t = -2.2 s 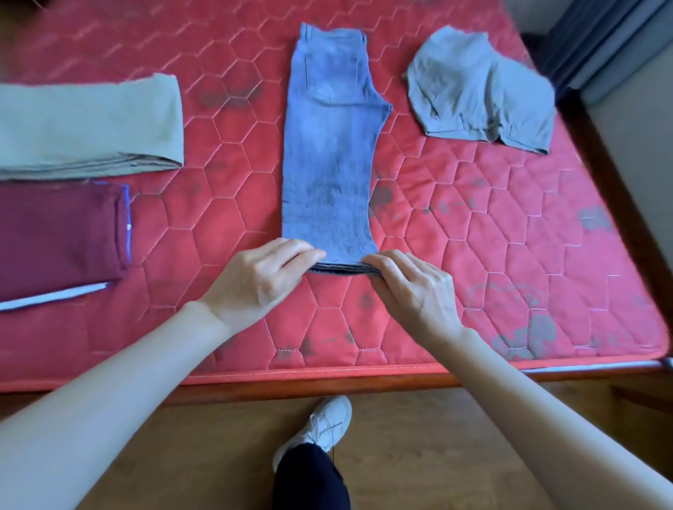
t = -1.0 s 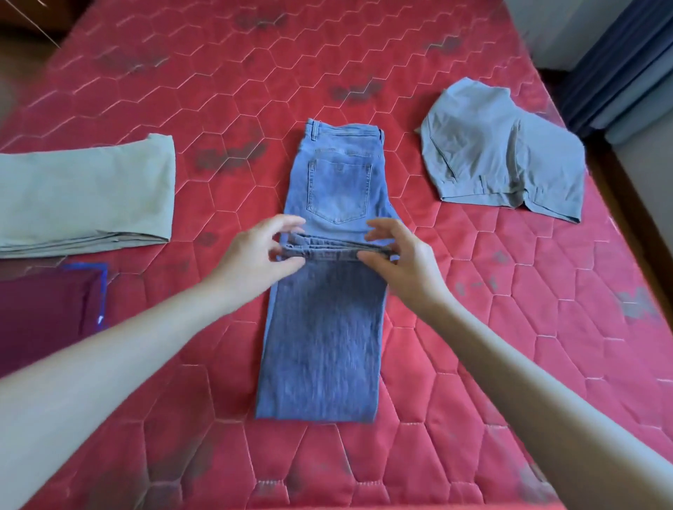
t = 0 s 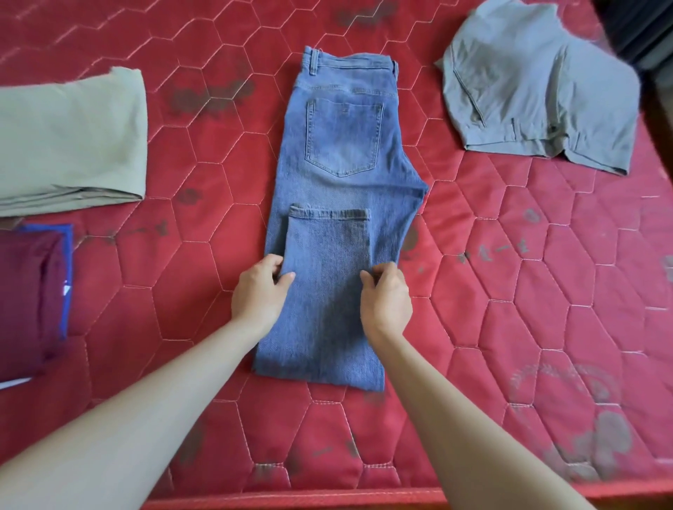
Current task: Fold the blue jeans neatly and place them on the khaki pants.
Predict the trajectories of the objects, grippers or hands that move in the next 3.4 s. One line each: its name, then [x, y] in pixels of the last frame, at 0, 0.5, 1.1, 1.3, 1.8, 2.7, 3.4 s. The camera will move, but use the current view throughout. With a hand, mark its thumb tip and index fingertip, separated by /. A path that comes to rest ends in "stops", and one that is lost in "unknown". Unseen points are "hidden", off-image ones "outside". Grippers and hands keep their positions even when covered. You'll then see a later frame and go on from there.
left hand: [292, 270]/[287, 265] [303, 213]/[298, 216] [328, 253]/[325, 220] [315, 273]/[305, 235] [275, 369]/[269, 367] [331, 321]/[332, 285] [326, 329]/[329, 294]
right hand: [368, 271]/[375, 272] [374, 228]/[376, 238] [337, 239]/[345, 209] [332, 261]/[338, 229] [307, 283]/[310, 251] [381, 328]/[380, 308] [365, 381]/[378, 394]

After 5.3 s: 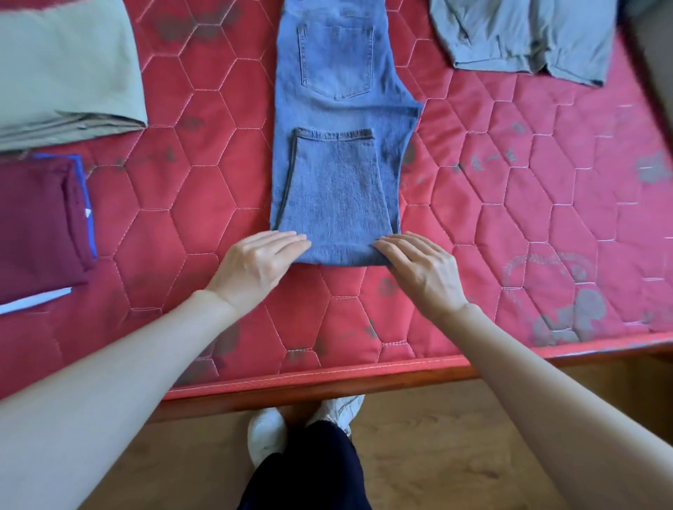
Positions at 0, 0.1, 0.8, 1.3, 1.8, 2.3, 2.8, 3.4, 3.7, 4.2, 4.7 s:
blue jeans: [336, 135] [339, 134] [355, 175] [368, 209] [350, 219] [348, 205] [352, 206] [352, 206] [352, 206] [352, 206] [350, 217]

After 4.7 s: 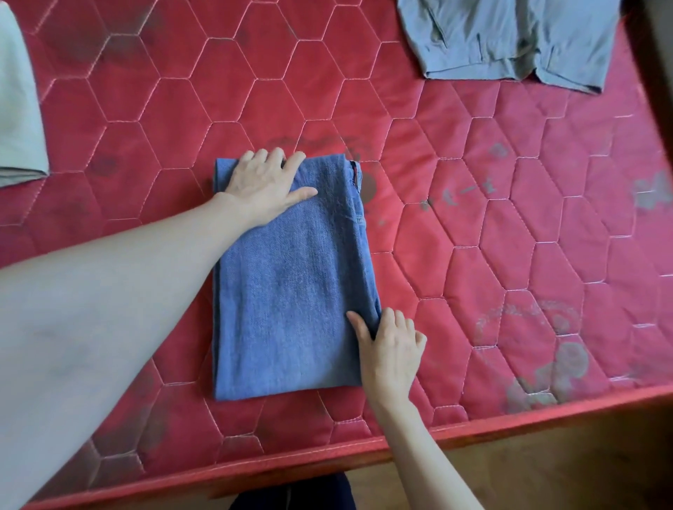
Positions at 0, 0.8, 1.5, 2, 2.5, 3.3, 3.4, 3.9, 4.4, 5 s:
blue jeans: [294, 279] [295, 266] [295, 266] [295, 266] [286, 274] hidden hidden outside outside outside
left hand: [314, 186]/[294, 152] [262, 245]/[252, 202] [229, 285]/[201, 247] [234, 269]/[191, 220] [211, 274]/[163, 216] unknown
right hand: [348, 320]/[374, 334] [314, 208]/[320, 182] [368, 281]/[390, 247] [362, 268]/[385, 227] [360, 255]/[376, 209] unknown

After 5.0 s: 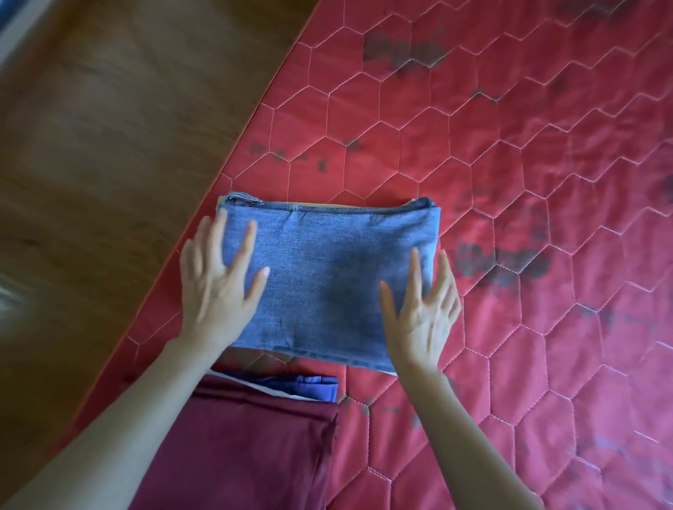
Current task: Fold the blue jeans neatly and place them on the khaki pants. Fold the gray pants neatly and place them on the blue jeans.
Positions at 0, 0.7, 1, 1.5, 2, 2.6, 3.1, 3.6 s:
left hand: [264, 263]/[250, 222] [286, 265]/[286, 227] [305, 266]/[300, 217] outside outside outside outside unknown
right hand: [388, 280]/[418, 252] [353, 276]/[381, 240] [422, 264]/[426, 243] outside outside outside outside unknown

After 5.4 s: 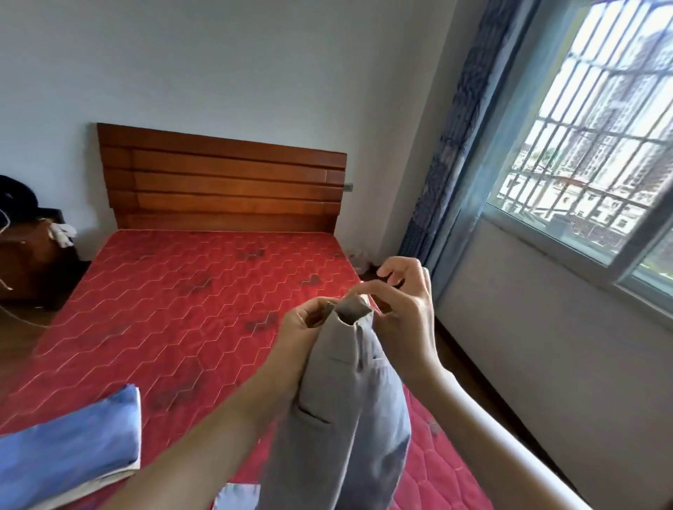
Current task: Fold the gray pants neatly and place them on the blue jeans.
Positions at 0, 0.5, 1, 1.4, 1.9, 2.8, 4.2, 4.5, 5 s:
gray pants: [336, 421] [312, 445] [325, 433] [352, 415] [339, 403] [360, 422] [333, 498] [328, 479] [325, 387]
left hand: [346, 321]/[349, 310] [303, 316]/[304, 314] [270, 320]/[232, 288] [307, 301]/[300, 284] [289, 281]/[295, 259] [360, 314]/[349, 316] [339, 418]/[339, 417] [312, 414]/[315, 406] [299, 279]/[289, 280]
right hand: [351, 295]/[352, 292] [320, 367]/[320, 335] [375, 327]/[366, 306] [411, 312]/[402, 289] [384, 288]/[387, 260] [401, 314]/[407, 282] [390, 414]/[387, 419] [377, 389]/[378, 387] [364, 261]/[362, 265]

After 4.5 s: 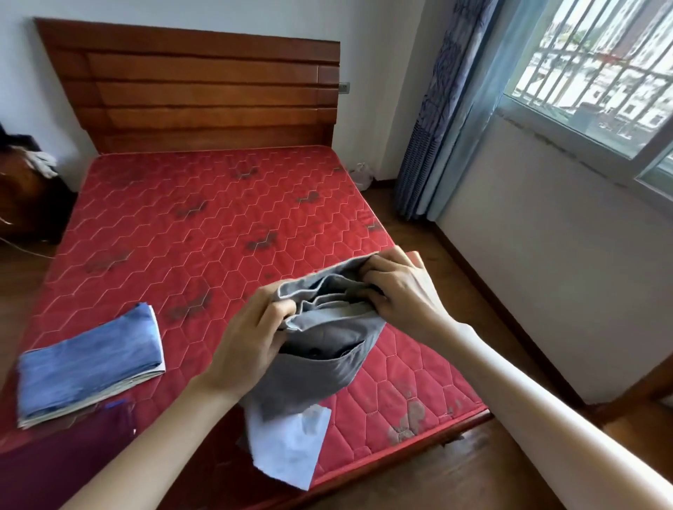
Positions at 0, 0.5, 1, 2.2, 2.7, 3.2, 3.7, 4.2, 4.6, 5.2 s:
gray pants: [313, 368] [309, 288] [318, 265] [364, 57] [334, 265] [300, 300] [286, 311] [284, 301] [285, 309] [285, 309]
left hand: [291, 311]/[293, 304] [259, 166]/[248, 168] [258, 139]/[248, 135] outside [274, 165]/[277, 147] [266, 228]/[265, 222] [251, 246]/[251, 245] [251, 241]/[246, 237] [253, 244]/[246, 234] [267, 258]/[264, 249]
right hand: [363, 288]/[364, 286] [340, 144]/[339, 151] [349, 84]/[346, 94] outside [366, 177]/[362, 152] [311, 232]/[311, 220] [276, 245]/[280, 237] [276, 237]/[277, 233] [276, 237]/[279, 232] [302, 258]/[304, 253]

